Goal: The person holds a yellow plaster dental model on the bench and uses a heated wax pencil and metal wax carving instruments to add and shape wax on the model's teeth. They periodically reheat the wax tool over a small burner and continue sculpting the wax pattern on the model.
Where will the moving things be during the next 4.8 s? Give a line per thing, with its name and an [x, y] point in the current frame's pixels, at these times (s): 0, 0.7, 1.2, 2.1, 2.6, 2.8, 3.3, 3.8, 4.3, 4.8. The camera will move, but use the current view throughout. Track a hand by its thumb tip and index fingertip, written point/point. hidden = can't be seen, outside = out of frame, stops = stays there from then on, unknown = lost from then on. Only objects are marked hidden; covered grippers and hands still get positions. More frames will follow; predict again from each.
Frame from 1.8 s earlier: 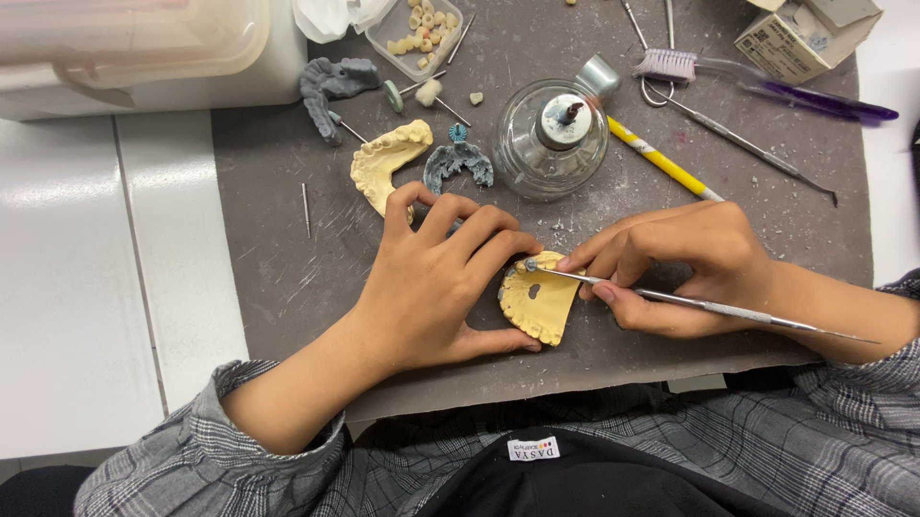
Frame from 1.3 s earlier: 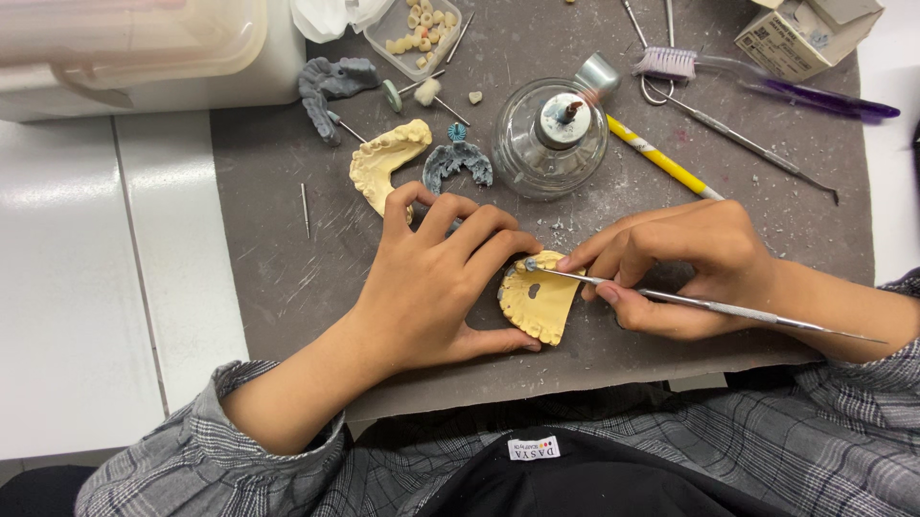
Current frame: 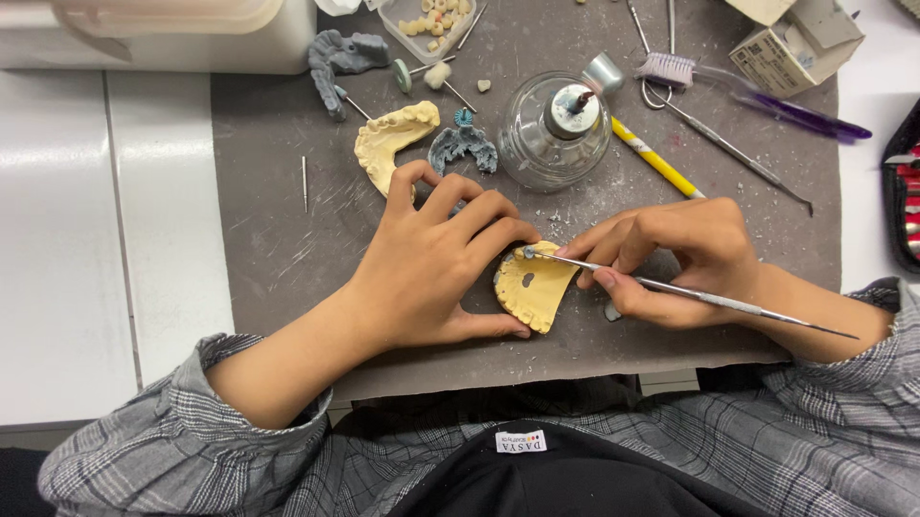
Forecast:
yellow plaster dental model with a hole and blue wax: [533, 286] [541, 271] [543, 272] [542, 273] [542, 273] [544, 273] [540, 257] [540, 251] [538, 260] [535, 261]
double-ended metal wax carver: [700, 296] [704, 275] [709, 275] [705, 274] [709, 275] [713, 275] [735, 256] [766, 208] [735, 175] [737, 174]
left hand: [528, 333]/[523, 234] [527, 320]/[530, 219] [529, 322]/[531, 219] [528, 323]/[531, 218] [528, 322]/[531, 219] [528, 324]/[531, 222] [512, 301]/[537, 199] [523, 315]/[537, 190] [516, 306]/[521, 210] [520, 300]/[490, 223]
right hand: [598, 276]/[626, 279] [611, 254]/[646, 260] [616, 251]/[653, 258] [614, 253]/[645, 259] [617, 254]/[652, 261] [620, 252]/[657, 259] [654, 217]/[685, 220] [710, 165]/[757, 141] [674, 149]/[722, 109] [675, 143]/[718, 112]

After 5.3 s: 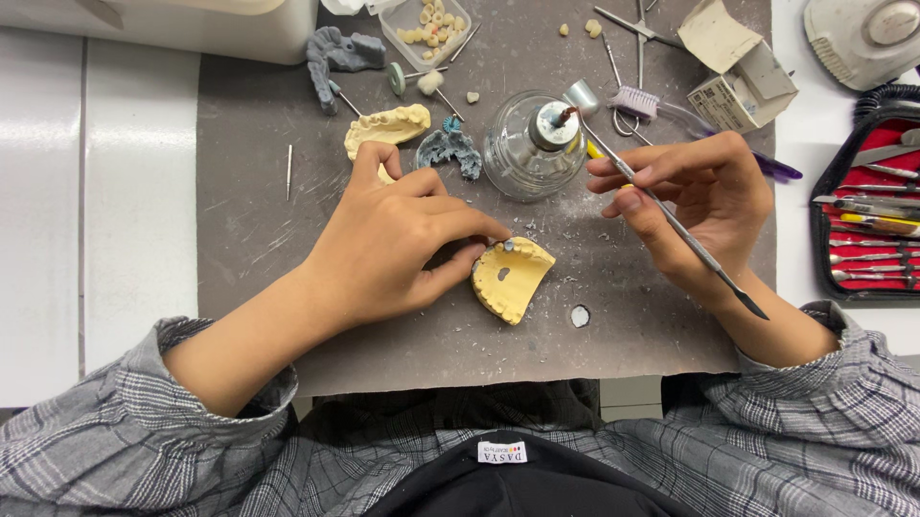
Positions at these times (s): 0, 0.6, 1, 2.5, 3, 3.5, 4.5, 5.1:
double-ended metal wax carver: [671, 218] [644, 300] [638, 308] stops
left hand: [481, 252]/[498, 236] [476, 265]/[486, 247] [478, 264]/[484, 248] [479, 265]/[478, 251] stops
right hand: [627, 195]/[657, 170] [572, 278]/[598, 274] [567, 280]/[586, 281] stops

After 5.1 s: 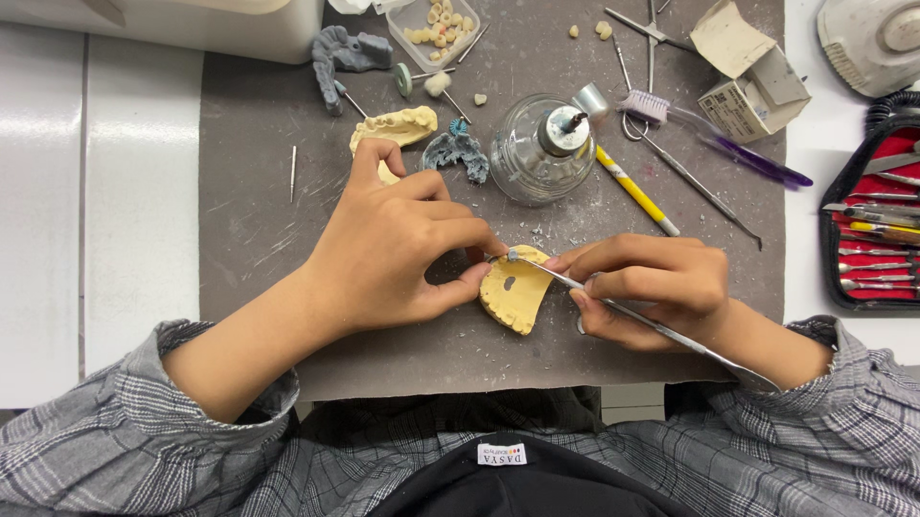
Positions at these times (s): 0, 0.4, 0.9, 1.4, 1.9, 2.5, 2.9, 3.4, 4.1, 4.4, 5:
yellow plaster dental model with a hole and blue wax: [515, 289] [515, 287] [515, 287] [515, 288] [515, 288] [515, 288] [517, 286] [515, 287] [513, 286] [510, 285] [520, 266]
double-ended metal wax carver: [647, 320] [647, 320] [651, 320] [653, 321] [649, 321] [647, 321] [647, 318] [648, 318] [679, 219] stops
left hand: [484, 271]/[486, 257] [484, 271]/[486, 257] [484, 270]/[487, 256] [485, 271]/[488, 256] [484, 270]/[486, 256] [486, 270]/[486, 256] [486, 269]/[486, 254] [484, 268]/[484, 254] [482, 277]/[500, 249] [497, 342]/[511, 237] [501, 320]/[528, 219]
right hand: [572, 290]/[591, 291] [572, 290]/[589, 291] [574, 289]/[591, 290] [575, 288]/[593, 292] [574, 286]/[591, 290] [571, 288]/[591, 292] [573, 285]/[591, 288] [573, 284]/[593, 286] [644, 194]/[680, 171] [642, 188]/[678, 161] [651, 190]/[687, 166]

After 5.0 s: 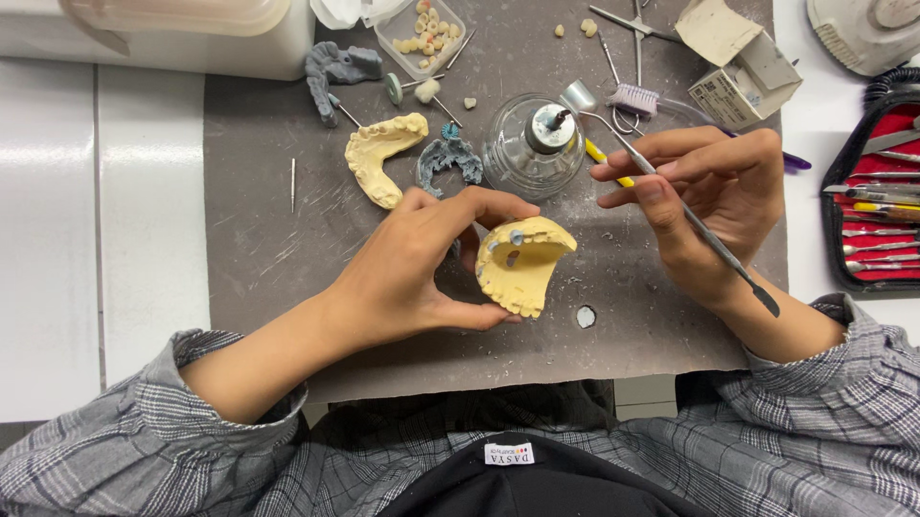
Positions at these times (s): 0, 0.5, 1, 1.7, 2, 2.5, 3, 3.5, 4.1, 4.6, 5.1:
yellow plaster dental model with a hole and blue wax: [522, 266] [520, 276] [523, 281] [524, 285] [525, 286] [525, 287] [525, 287] [525, 285] [518, 267] stops
double-ended metal wax carver: [680, 205] [654, 307] [639, 319] [641, 324] [641, 323] [643, 324] [646, 323] [643, 323] [688, 306] [682, 322] [679, 325]
left hand: [507, 321]/[526, 218] [515, 336]/[519, 235] [523, 339]/[519, 242] [527, 346]/[520, 246] [528, 349]/[517, 248] [529, 350]/[518, 248] [527, 348]/[519, 247] [528, 344]/[519, 248] [505, 273]/[536, 234] [480, 255]/[541, 249] [476, 253]/[539, 252]
right hand: [650, 181]/[685, 155] [615, 298]/[650, 273] [587, 313]/[612, 293] [589, 316]/[612, 299] [589, 318]/[611, 299] [589, 314]/[615, 297] [589, 309]/[617, 293] [589, 312]/[613, 296] [652, 288]/[677, 275] [635, 295]/[669, 291] [635, 296]/[666, 292]

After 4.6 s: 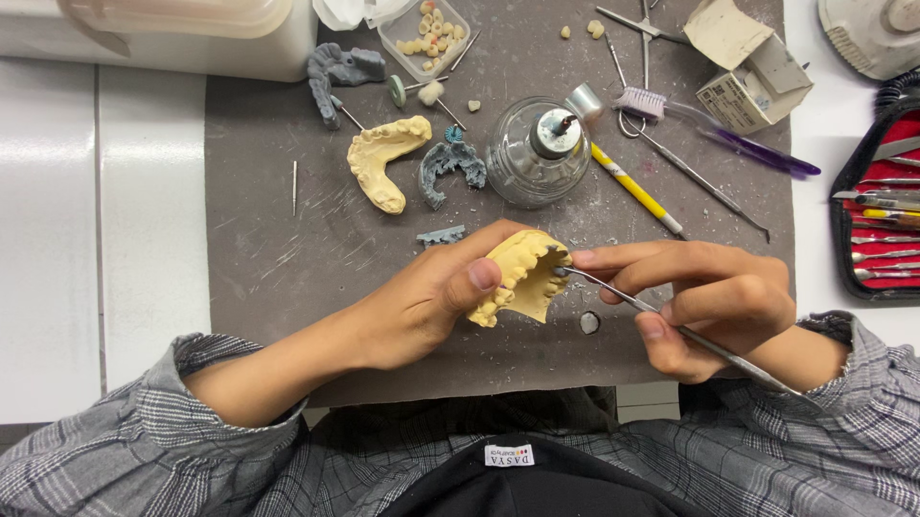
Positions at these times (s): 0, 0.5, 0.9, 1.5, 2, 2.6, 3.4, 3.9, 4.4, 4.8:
yellow plaster dental model with a hole and blue wax: [520, 276] [520, 275] [520, 277] [520, 275] [515, 283] [520, 286] [499, 306] [495, 309] [498, 318] [503, 331]
double-ended metal wax carver: [690, 332] [687, 334] [701, 329] [711, 258] [680, 224] [786, 216] [570, 226] stops
yellow-handled carving knife: [637, 191] [637, 191] [637, 191] [637, 191] [637, 191] [637, 191] [637, 191] [700, 197] [763, 279] [743, 295]
left hand: [486, 263]/[546, 254] [483, 261]/[544, 258] [479, 252]/[543, 255] [487, 250]/[565, 256] [477, 240]/[569, 249] [483, 336]/[538, 237] [494, 328]/[509, 262] [479, 287]/[487, 263] [479, 294]/[487, 269] [490, 314]/[501, 286]
right hand: [641, 302]/[675, 298] [641, 303]/[673, 299] [652, 302]/[675, 293] [676, 221]/[713, 198] [641, 202]/[680, 175] [670, 264]/[732, 251] [608, 237]/[644, 191] [629, 241]/[623, 223] [549, 293]/[560, 267] [549, 309]/[553, 293]

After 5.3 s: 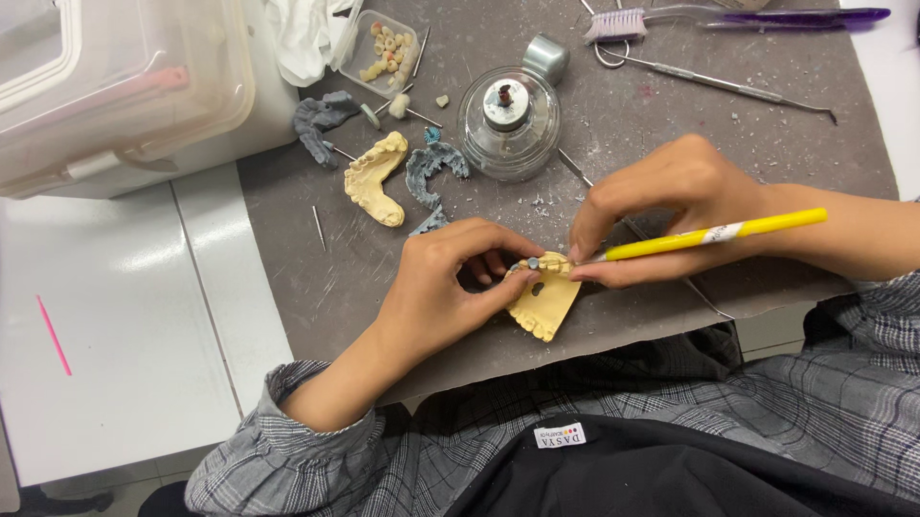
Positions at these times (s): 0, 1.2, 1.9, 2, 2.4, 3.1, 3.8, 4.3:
yellow-handled carving knife: [700, 237] [669, 251] [657, 259] [657, 260] [656, 265] [652, 266] [652, 267] [673, 260]
right hand: [592, 279]/[586, 260] [575, 269]/[600, 255] [569, 271]/[598, 260] [568, 271]/[599, 259] [567, 272]/[605, 260] [562, 270]/[604, 258] [563, 271]/[601, 260] [573, 268]/[610, 257]

